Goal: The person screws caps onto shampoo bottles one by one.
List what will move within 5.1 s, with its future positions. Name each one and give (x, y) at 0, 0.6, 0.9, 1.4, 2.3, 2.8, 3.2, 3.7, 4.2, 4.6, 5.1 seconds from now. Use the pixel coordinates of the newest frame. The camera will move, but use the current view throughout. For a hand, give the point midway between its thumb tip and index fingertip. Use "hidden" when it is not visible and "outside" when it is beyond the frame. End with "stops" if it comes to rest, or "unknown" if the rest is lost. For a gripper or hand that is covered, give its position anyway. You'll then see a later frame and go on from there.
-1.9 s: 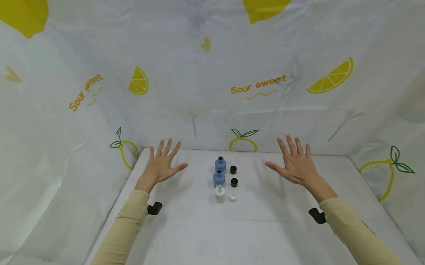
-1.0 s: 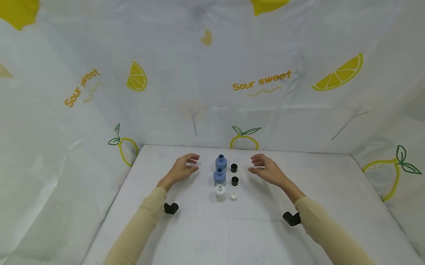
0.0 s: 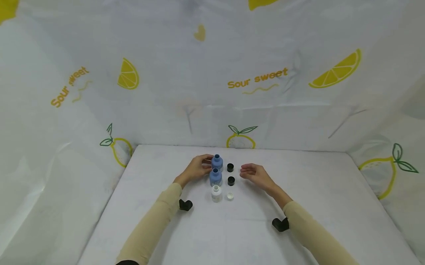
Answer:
blue shampoo bottle: (217, 162) (217, 161) (215, 159) (212, 156) stops
black bottle cap: (230, 167) (230, 167) (230, 167) (230, 167) (233, 162) (229, 149) (225, 151) (225, 148) (222, 148) stops
right hand: (246, 171) (243, 170) (241, 169) (236, 167) (238, 164) (233, 151) (229, 152) (229, 150) (225, 148) stops

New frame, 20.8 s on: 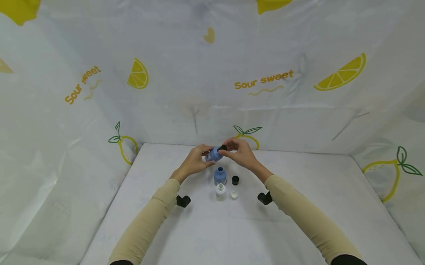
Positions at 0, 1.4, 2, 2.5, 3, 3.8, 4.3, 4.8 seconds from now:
left hand: (220, 156) (221, 156) (222, 156) (225, 157) (225, 160) (218, 174) (224, 178) (223, 178)
right hand: (226, 150) (226, 151) (228, 150) (239, 146) (251, 149) (247, 158) (247, 171) (244, 177)

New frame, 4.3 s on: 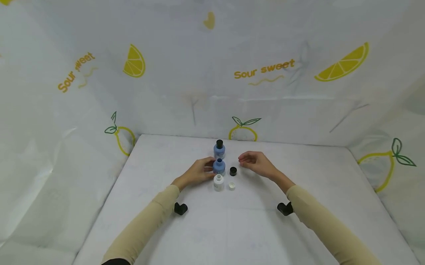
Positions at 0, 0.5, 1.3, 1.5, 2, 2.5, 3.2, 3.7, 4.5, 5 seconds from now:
blue shampoo bottle: (219, 167) (217, 166) (212, 162) (213, 161) (215, 161) stops
black bottle cap: (233, 171) (233, 171) (233, 171) (234, 170) (231, 158) (230, 156) (225, 157) stops
right hand: (245, 162) (242, 169) (238, 173) (238, 171) (235, 161) (233, 158) (229, 158) stops

